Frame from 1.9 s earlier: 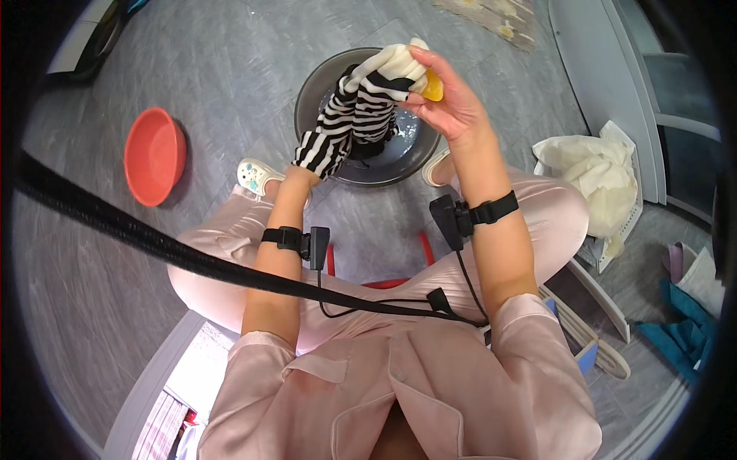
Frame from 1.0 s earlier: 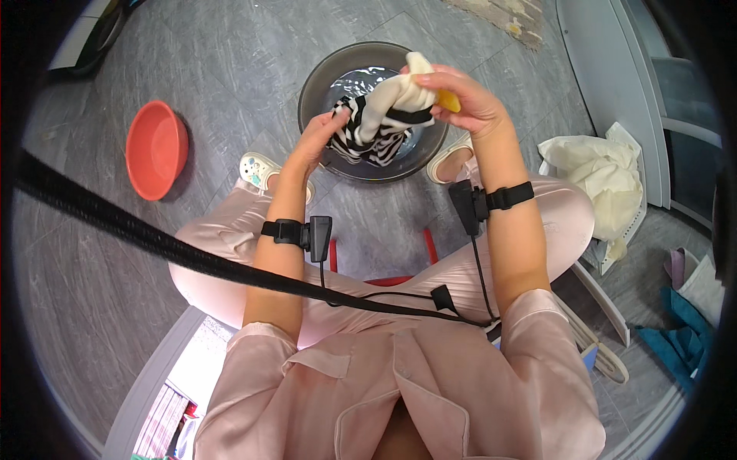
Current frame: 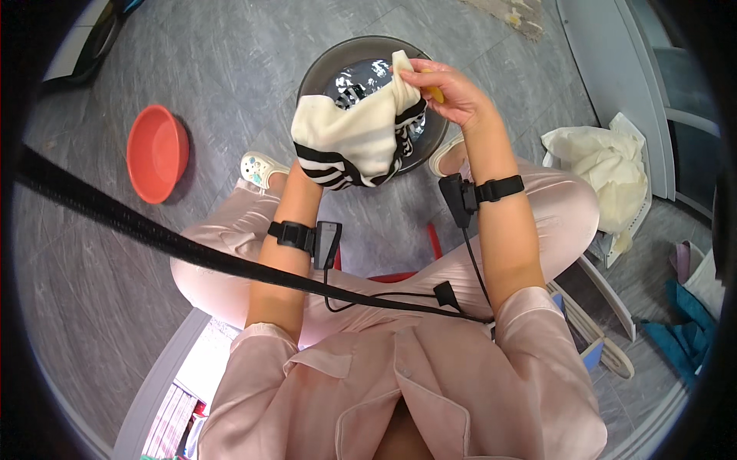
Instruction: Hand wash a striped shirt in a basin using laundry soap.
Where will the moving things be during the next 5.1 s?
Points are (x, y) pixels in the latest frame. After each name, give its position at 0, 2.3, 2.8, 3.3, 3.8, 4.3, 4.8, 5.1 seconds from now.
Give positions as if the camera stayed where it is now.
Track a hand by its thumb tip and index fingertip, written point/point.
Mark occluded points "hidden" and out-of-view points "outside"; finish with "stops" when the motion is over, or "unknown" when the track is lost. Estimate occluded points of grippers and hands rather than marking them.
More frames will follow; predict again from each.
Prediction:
black and white striped shirt: (355, 132) (378, 131) (374, 125) (382, 130) (360, 138) (376, 127) (379, 123) (349, 130)
yellow laundry soap bar: (435, 92) hidden hidden hidden hidden hidden hidden (403, 102)
left hand: (348, 113)/(345, 111) (326, 124)/(354, 114) (318, 130)/(341, 118) (323, 128)/(351, 115) (329, 126)/(355, 119) (319, 121)/(337, 105) (302, 123)/(320, 103) (319, 117)/(347, 108)
right hand: (400, 72)/(392, 70) (343, 105)/(344, 100) (314, 131)/(313, 121) (339, 112)/(340, 108) (349, 106)/(349, 101) (329, 117)/(328, 110) (320, 117)/(318, 110) (399, 77)/(379, 82)

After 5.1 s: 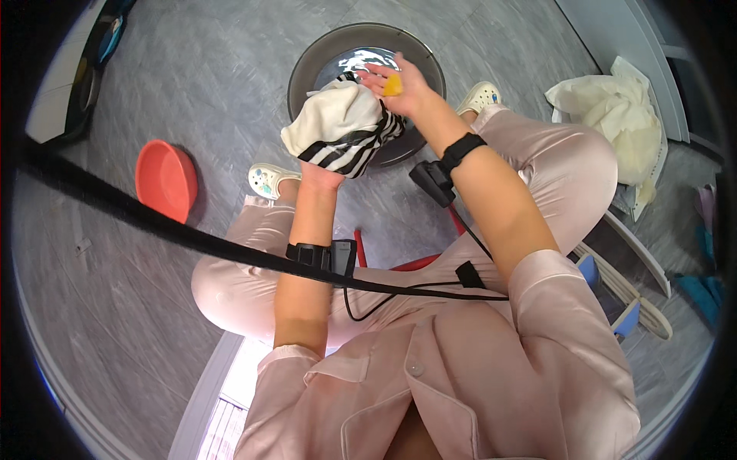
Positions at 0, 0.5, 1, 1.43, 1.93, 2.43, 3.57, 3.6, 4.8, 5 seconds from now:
black and white striped shirt: (341, 127) (342, 127) (347, 97) (348, 112) (360, 108) (351, 112) (346, 124) (340, 127) (353, 117) (366, 110)
yellow laundry soap bar: (393, 85) (398, 84) (410, 82) hidden hidden hidden hidden hidden hidden hidden
left hand: (308, 120)/(334, 105) (304, 129)/(332, 117) (310, 105)/(327, 93) (310, 103)/(329, 100) (347, 115)/(330, 99) (315, 120)/(327, 107) (329, 102)/(352, 90) (323, 108)/(343, 97) (342, 107)/(365, 92) (325, 112)/(339, 92)
right hand: (383, 61)/(363, 70) (354, 84)/(351, 90) (351, 53)/(341, 58) (328, 145)/(340, 136) (314, 135)/(305, 128) (313, 156)/(303, 144) (340, 93)/(339, 78) (337, 105)/(336, 90) (350, 105)/(350, 94) (334, 124)/(332, 104)

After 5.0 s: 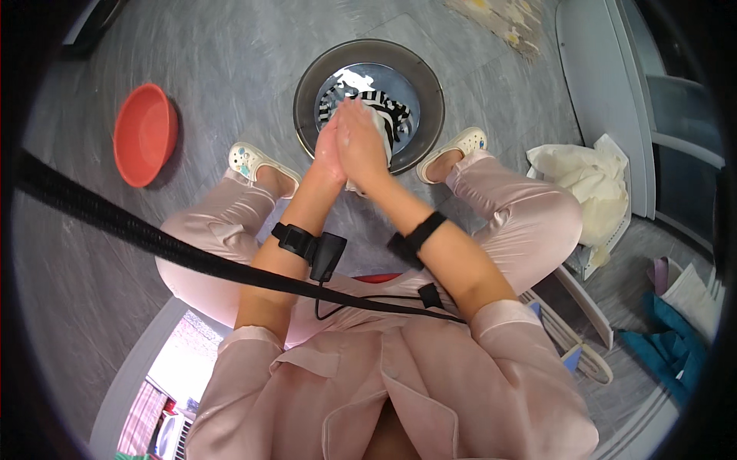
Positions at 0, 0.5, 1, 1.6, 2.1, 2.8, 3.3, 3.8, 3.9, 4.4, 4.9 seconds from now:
black and white striped shirt: (378, 121) (364, 129) (382, 129) (382, 125) (369, 120) (368, 118) (372, 104) (366, 114) (362, 122) (343, 101) (349, 105)
yellow laundry soap bar: hidden hidden hidden hidden hidden hidden (435, 114) (423, 157) (422, 166) (395, 160) (373, 156)
left hand: (340, 110)/(360, 97) (359, 112)/(383, 104) (365, 116)/(390, 108) (334, 109)/(360, 96) (350, 107)/(378, 99) (344, 89)/(371, 85) (322, 76)/(359, 91) (309, 95)/(358, 84) (311, 96)/(344, 87) (331, 102)/(363, 99) (357, 108)/(374, 105)
right hand: (345, 124)/(348, 105) (373, 110)/(380, 88) (383, 103)/(388, 89) (346, 122)/(350, 99) (365, 109)/(380, 88) (422, 96)/(403, 116) (421, 82)/(410, 77) (412, 118)/(391, 108) (409, 141)/(395, 136) (346, 114)/(351, 92) (353, 98)/(353, 97)

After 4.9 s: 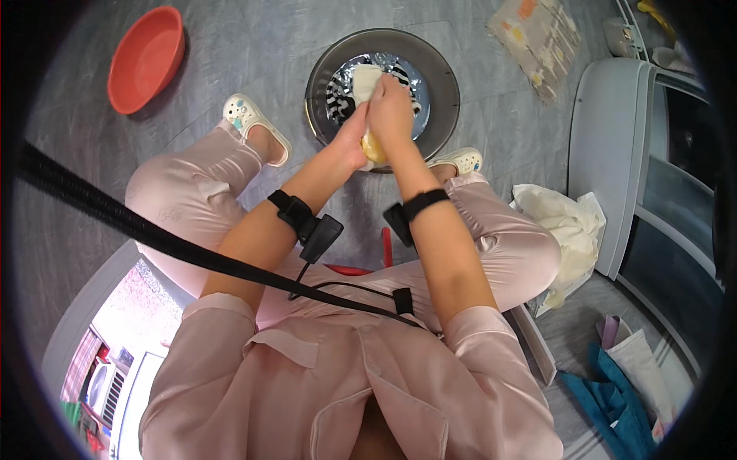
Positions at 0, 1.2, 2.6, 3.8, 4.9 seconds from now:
black and white striped shirt: (364, 92) (349, 100) (348, 105) (345, 97) (365, 102)
yellow laundry soap bar: (373, 149) hidden (419, 175) hidden hidden
left hand: (370, 97)/(388, 100) (313, 91)/(332, 90) (312, 99)/(336, 96) (336, 95)/(360, 100) (328, 99)/(346, 94)
right hand: (372, 87)/(371, 85) (384, 209)/(386, 207) (426, 171)/(430, 172) (345, 95)/(351, 93) (345, 93)/(337, 95)

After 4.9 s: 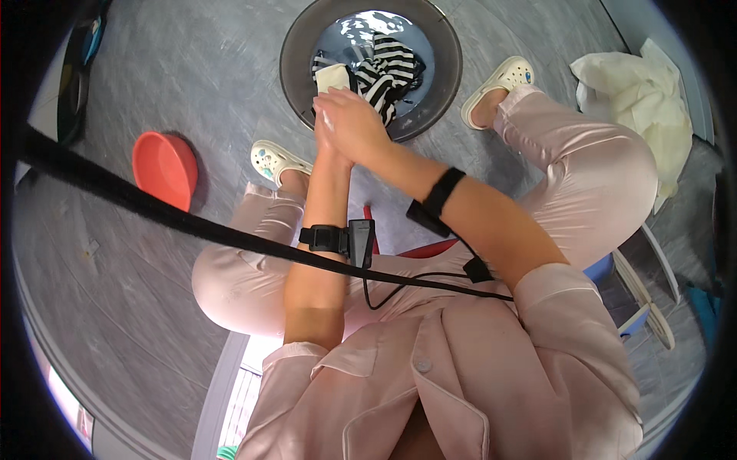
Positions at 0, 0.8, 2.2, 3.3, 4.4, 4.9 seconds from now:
black and white striped shirt: (362, 83) (373, 84) (364, 85) (372, 82) (371, 82) (382, 72)
left hand: (329, 101)/(339, 87) (326, 97)/(349, 90) (333, 83)/(367, 81) (356, 90)/(372, 82) (345, 79)/(361, 76) (358, 81)/(370, 83)
right hand: (330, 93)/(329, 96) (336, 94)/(336, 89) (322, 95)/(333, 108) (353, 82)/(352, 77) (348, 97)/(347, 80) (360, 87)/(356, 80)

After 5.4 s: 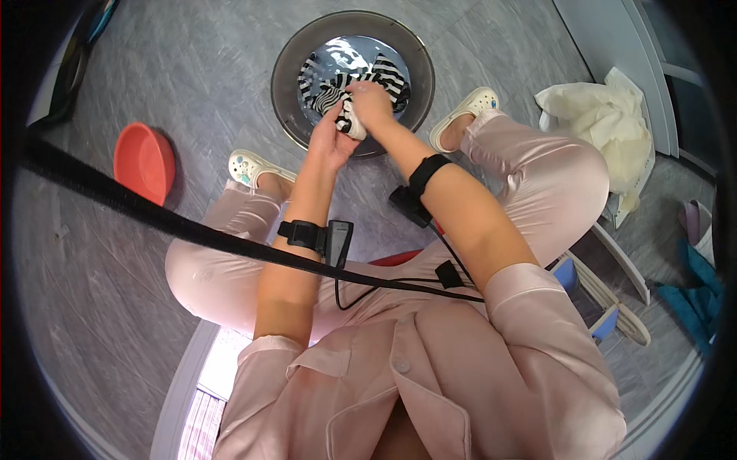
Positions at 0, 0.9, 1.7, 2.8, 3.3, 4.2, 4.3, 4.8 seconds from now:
black and white striped shirt: (350, 99) (330, 112) (326, 87) (334, 102) (348, 92) (342, 98) (348, 103) (354, 99)
left hand: (337, 103)/(352, 103) (312, 100)/(331, 103) (300, 85)/(322, 72) (318, 95)/(336, 79) (310, 101)/(326, 86) (321, 101)/(336, 91) (330, 99)/(345, 90) (315, 94)/(335, 85)
right hand: (353, 89)/(349, 92) (305, 108)/(307, 93) (304, 90)/(313, 79) (339, 72)/(338, 65) (325, 96)/(323, 80) (334, 89)/(333, 81) (354, 74)/(355, 74) (334, 82)/(332, 71)

